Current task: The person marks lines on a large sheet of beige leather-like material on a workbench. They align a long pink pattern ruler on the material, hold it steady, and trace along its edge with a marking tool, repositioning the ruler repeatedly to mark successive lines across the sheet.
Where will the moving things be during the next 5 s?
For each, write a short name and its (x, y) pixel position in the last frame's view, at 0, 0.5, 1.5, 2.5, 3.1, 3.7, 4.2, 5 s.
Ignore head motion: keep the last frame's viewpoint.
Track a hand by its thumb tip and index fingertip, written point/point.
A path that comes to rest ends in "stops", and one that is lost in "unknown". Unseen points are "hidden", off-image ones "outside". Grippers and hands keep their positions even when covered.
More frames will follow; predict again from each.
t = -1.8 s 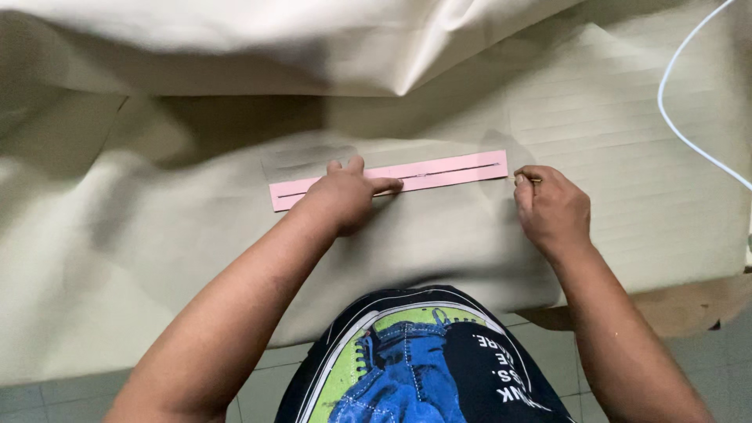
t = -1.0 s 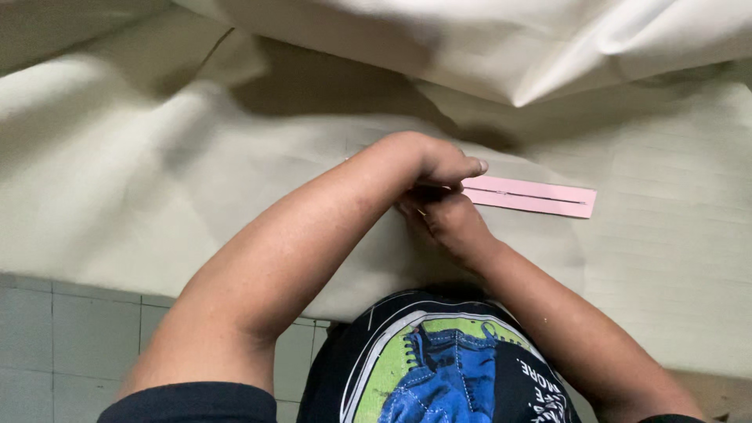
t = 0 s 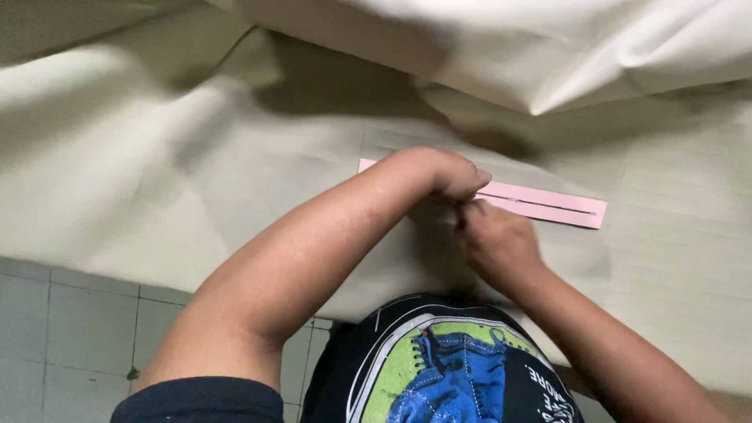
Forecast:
long pink pattern ruler: (489, 193) (490, 190) (482, 186) (463, 190) (479, 197) (480, 197) (475, 198) (479, 227)
thin yellow marking pen: hidden (386, 169) (370, 175) (482, 190) (501, 206) (531, 208) (540, 214) (615, 260)
left hand: (490, 179)/(469, 193) (461, 252)/(459, 210) (450, 255)/(451, 211) (452, 257)/(454, 208) (451, 259)/(459, 205) (479, 246)/(499, 203) (475, 245)/(496, 204) (421, 228)/(429, 228)
right hand: (458, 224)/(461, 218) (384, 175)/(381, 167) (376, 184)/(368, 172) (470, 194)/(472, 187) (496, 210)/(498, 204) (532, 212)/(532, 205) (536, 215)/(541, 211) (596, 249)/(589, 238)

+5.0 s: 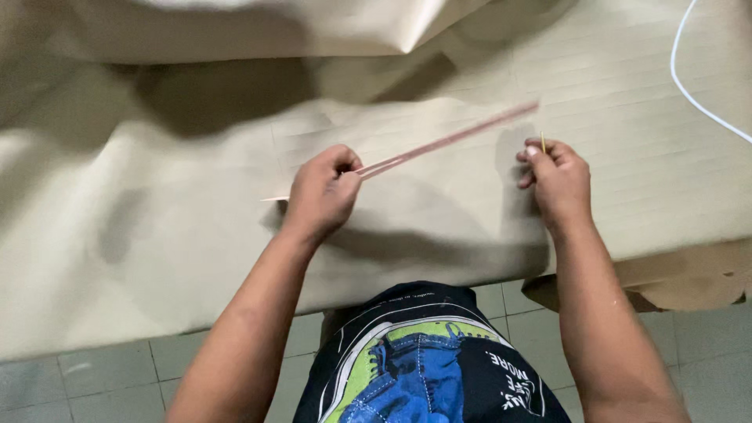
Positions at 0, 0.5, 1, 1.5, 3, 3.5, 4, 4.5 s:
long pink pattern ruler: (402, 157) (359, 244) (421, 169) (421, 171) (414, 166) (412, 165) (411, 167) (432, 159)
thin yellow marking pen: (543, 147) (497, 180) (552, 156) (545, 152) (543, 164) (538, 162) (530, 158) (330, 172)
left hand: (349, 177)/(358, 175) (363, 227)/(360, 203) (315, 219)/(288, 182) (314, 208)/(299, 186) (304, 205)/(291, 187) (302, 202)/(289, 186) (392, 215)/(385, 178) (410, 214)/(392, 175)
right hand: (522, 144)/(515, 138) (476, 191)/(475, 191) (529, 156)/(531, 153) (530, 154)/(531, 149) (523, 161)/(532, 152) (521, 161)/(531, 152) (521, 162)/(529, 153) (341, 168)/(338, 162)

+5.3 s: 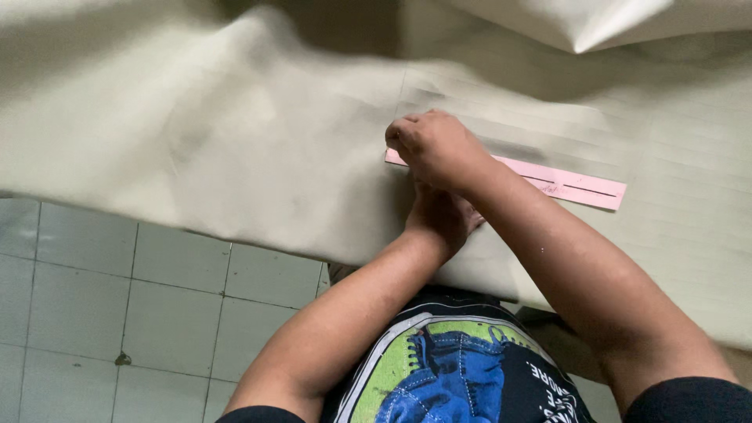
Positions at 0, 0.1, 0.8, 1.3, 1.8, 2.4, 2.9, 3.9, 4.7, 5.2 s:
long pink pattern ruler: (508, 173) (508, 173) (501, 171) (489, 171) (483, 169) (486, 168) (534, 178) (563, 182) (575, 174) (566, 175)
thin yellow marking pen: hidden hidden hidden (518, 201) (468, 185) (499, 191) (525, 196) (607, 211) (620, 203) (624, 196)
left hand: (484, 207)/(480, 165) (483, 209)/(478, 165) (485, 199)/(475, 168) (446, 168)/(476, 176) (458, 175)/(456, 171) (439, 159)/(458, 172) (475, 174)/(511, 184) (489, 175)/(546, 187) (488, 170)/(556, 180) (496, 168)/(548, 181)
right hand: (393, 142)/(393, 141) (394, 147)/(391, 144) (403, 176)/(395, 170) (523, 199)/(518, 194) (463, 184)/(471, 182) (446, 184)/(446, 175) (519, 192)/(526, 189) (614, 205)/(610, 207) (621, 195)/(621, 194) (626, 194)/(622, 191)

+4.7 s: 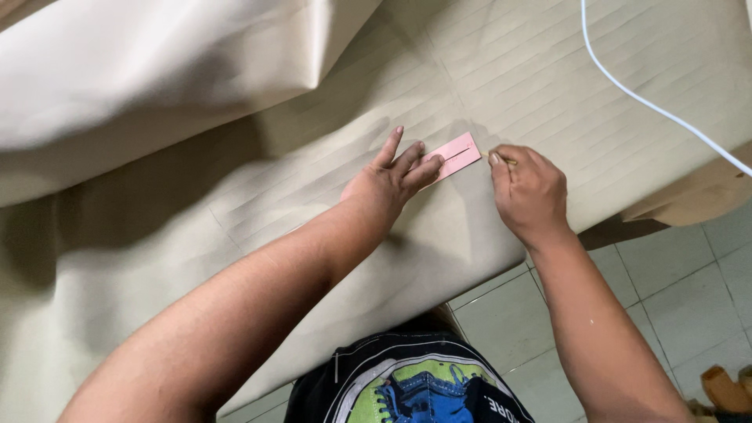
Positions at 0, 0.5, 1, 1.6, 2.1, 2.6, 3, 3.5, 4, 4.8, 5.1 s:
long pink pattern ruler: (449, 157) (443, 163) (400, 187) (363, 209) (348, 212) (354, 204) (352, 205) (332, 217) (360, 237) (398, 237) (393, 233)
thin yellow marking pen: (501, 159) (498, 151) (471, 167) (436, 186) (349, 221) (332, 234) (320, 235) (306, 237) (493, 174) (520, 182) (517, 186)
left hand: (379, 211)/(440, 172) (384, 203)/(435, 177) (364, 207)/(391, 189) (362, 252)/(358, 223) (363, 285)/(357, 238) (377, 293)/(360, 243) (368, 283)/(366, 237) (362, 294)/(358, 254) (270, 308)/(256, 271) (291, 304)/(275, 288) (274, 308)/(248, 279)
right hand: (495, 152)/(495, 150) (497, 149)/(495, 147) (438, 175)/(437, 170) (425, 182)/(426, 180) (347, 225)/(350, 222) (324, 238)/(327, 233) (261, 280)/(252, 276) (320, 229)/(315, 228) (457, 186)/(478, 160) (491, 185)/(510, 162) (494, 191)/(508, 160)

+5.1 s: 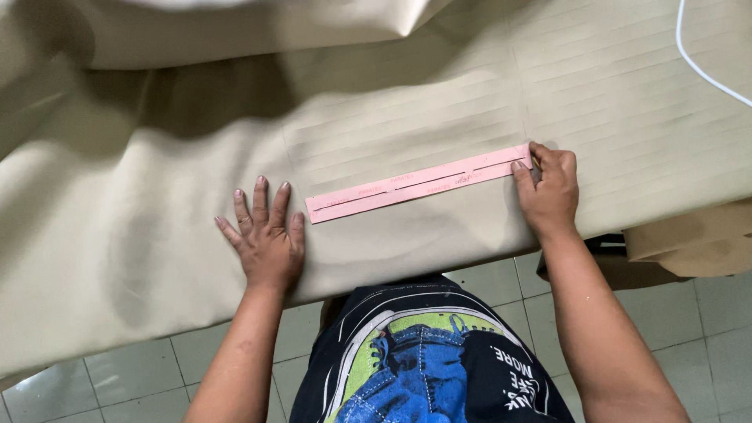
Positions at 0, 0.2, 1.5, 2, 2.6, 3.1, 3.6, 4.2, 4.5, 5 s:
thin yellow marking pen: (536, 162) (540, 165) (563, 163) (562, 165) (560, 164) (557, 163) (550, 163) (400, 218) (314, 250) (303, 248)
left hand: (300, 217)/(286, 188) (327, 234)/(311, 197) (324, 225)/(310, 201) (325, 227)/(313, 204) (326, 226)/(314, 204) (321, 220)/(313, 202) (325, 223)/(332, 201) (364, 191)/(418, 188) (326, 209)/(406, 192) (346, 187)/(410, 190)
right hand: (515, 162)/(534, 138) (522, 167)/(537, 148) (540, 159)/(546, 164) (542, 159)/(546, 162) (541, 156)/(547, 161) (538, 155)/(546, 162) (532, 153)/(543, 159) (458, 199)/(455, 196) (308, 246)/(298, 229) (303, 242)/(296, 228)

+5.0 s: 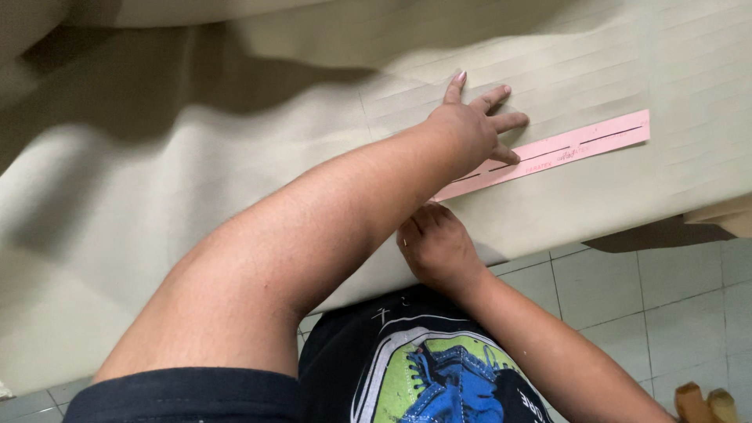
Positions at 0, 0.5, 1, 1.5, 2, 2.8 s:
long pink pattern ruler: (528, 157) (529, 157) (532, 157) (528, 159) (545, 154) (635, 127)
thin yellow marking pen: (407, 240) (417, 250) (459, 204) (554, 177) (631, 160) (695, 130)
left hand: (445, 167)/(517, 167) (464, 169)/(520, 163) (464, 190)/(519, 165) (489, 181)/(512, 167) (484, 178)/(507, 168) (542, 161)/(620, 143)
right hand: (404, 233)/(397, 218) (415, 246)/(403, 227) (455, 222)/(456, 211) (543, 187)/(546, 175) (642, 160)/(632, 155) (689, 129)/(678, 130)

